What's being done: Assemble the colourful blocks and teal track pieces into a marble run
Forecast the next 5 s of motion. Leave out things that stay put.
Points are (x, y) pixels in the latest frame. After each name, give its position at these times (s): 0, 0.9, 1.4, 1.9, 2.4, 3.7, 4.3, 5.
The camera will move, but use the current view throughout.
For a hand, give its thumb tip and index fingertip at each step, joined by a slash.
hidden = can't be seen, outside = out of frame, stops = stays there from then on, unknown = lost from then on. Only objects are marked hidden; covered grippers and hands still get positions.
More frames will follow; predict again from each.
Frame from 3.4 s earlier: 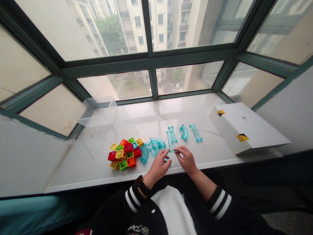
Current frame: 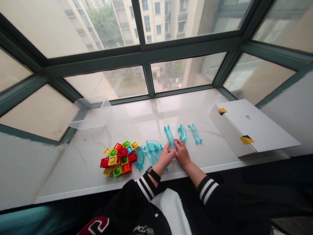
right hand: (176, 147)/(172, 139) (177, 149)/(176, 140) (177, 149)/(176, 140) (177, 149)/(176, 140) (177, 149)/(176, 140) (179, 152)/(178, 143) (161, 173)/(156, 166) (161, 169)/(158, 165)

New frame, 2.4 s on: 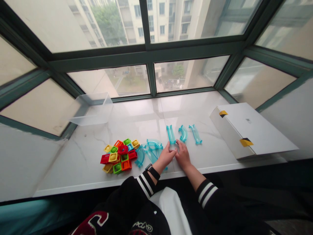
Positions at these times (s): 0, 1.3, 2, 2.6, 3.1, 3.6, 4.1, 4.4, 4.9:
straight teal track piece: hidden (159, 160) (159, 160) (157, 161) (157, 164) (158, 157) (159, 155) (159, 152) (149, 160)
left hand: (177, 151)/(170, 142) (151, 169)/(150, 158) (148, 176)/(147, 166) (150, 174)/(149, 164) (156, 178)/(156, 167) (155, 173)/(154, 163) (153, 169)/(151, 159) (149, 165)/(147, 157) (137, 155)/(140, 154)
right hand: (177, 148)/(176, 140) (178, 152)/(178, 143) (160, 172)/(156, 164) (161, 168)/(157, 163) (161, 164)/(160, 161) (166, 158)/(165, 157) (170, 155)/(167, 157) (171, 154)/(168, 155) (162, 168)/(159, 167)

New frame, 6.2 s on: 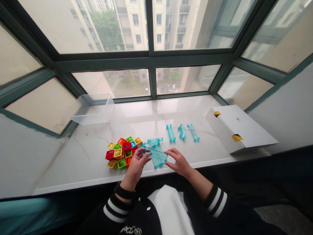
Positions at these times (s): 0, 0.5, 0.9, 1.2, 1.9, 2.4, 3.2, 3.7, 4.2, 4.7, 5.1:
straight teal track piece: (155, 153) (178, 144) (199, 130) (195, 129) (193, 131) stops
left hand: (148, 153)/(145, 150) (148, 154)/(148, 151) (146, 155)/(146, 152) (145, 155)/(145, 152) (145, 156)/(145, 153) (146, 156)/(145, 153) (146, 156)/(146, 153) (143, 157)/(142, 153) (142, 162)/(143, 158) (151, 164)/(153, 159) (155, 169)/(160, 164)
right hand: (166, 162)/(164, 153) (185, 153)/(185, 146) (200, 137)/(203, 134) (196, 135)/(199, 133) (194, 136)/(197, 134) (194, 136)/(197, 134) (200, 141)/(203, 138) (176, 152)/(174, 151) (165, 162)/(161, 155) (166, 164)/(162, 161) (167, 164)/(163, 162)

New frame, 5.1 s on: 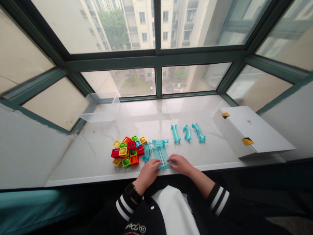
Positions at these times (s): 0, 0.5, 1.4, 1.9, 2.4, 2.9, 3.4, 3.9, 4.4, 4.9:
straight teal track piece: (164, 157) (167, 155) (168, 152) (167, 154) (165, 154) (164, 152) (166, 144) (166, 142) (177, 135) (178, 132)
left hand: (158, 169)/(164, 165) (158, 170)/(164, 164) (156, 158)/(155, 151) (156, 157)/(156, 154) (154, 156)/(154, 153) (153, 155)/(153, 150) (170, 166)/(170, 152) (173, 165)/(173, 152) (177, 156)/(178, 144) (180, 152)/(180, 139)
right hand: (171, 165)/(167, 163) (176, 162)/(170, 161) (179, 159)/(177, 158) (179, 154)/(176, 158) (178, 160)/(175, 157) (175, 162)/(171, 150) (174, 155)/(174, 145) (177, 153)/(173, 146) (182, 148)/(178, 144) (183, 142)/(180, 139)

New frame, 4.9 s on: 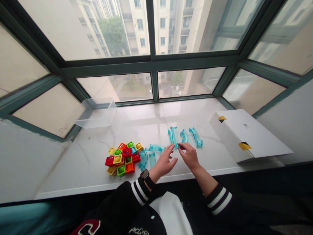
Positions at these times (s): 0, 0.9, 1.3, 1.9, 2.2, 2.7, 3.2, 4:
left hand: (177, 159)/(176, 144) (178, 151)/(173, 143) (177, 151)/(173, 143) (178, 152)/(173, 143) (178, 152)/(173, 144) (175, 151)/(171, 143) (176, 151)/(172, 142) (156, 149)/(156, 143)

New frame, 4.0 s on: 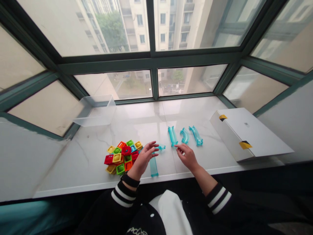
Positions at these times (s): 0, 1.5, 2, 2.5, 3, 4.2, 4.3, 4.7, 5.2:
curved teal track piece: hidden (144, 158) (143, 159) (143, 158) (143, 158) (144, 160) (145, 158) (150, 158) (153, 160)
curved teal track piece: (159, 148) (159, 148) (159, 148) (153, 151) (150, 149) stops
left hand: (155, 148)/(156, 142) (142, 167)/(142, 169) (139, 164)/(139, 166) (135, 163)/(134, 169) (137, 165)/(134, 171) (137, 165)/(134, 169) (137, 164)/(135, 168) (150, 170)/(148, 173) (152, 166)/(153, 161)
right hand: (178, 149)/(174, 146) (160, 177)/(153, 170) (160, 177)/(154, 171) (160, 177)/(154, 170) (160, 177)/(155, 170) (160, 175)/(155, 169) (161, 171)/(156, 167) (160, 168)/(156, 157) (160, 167)/(157, 164)

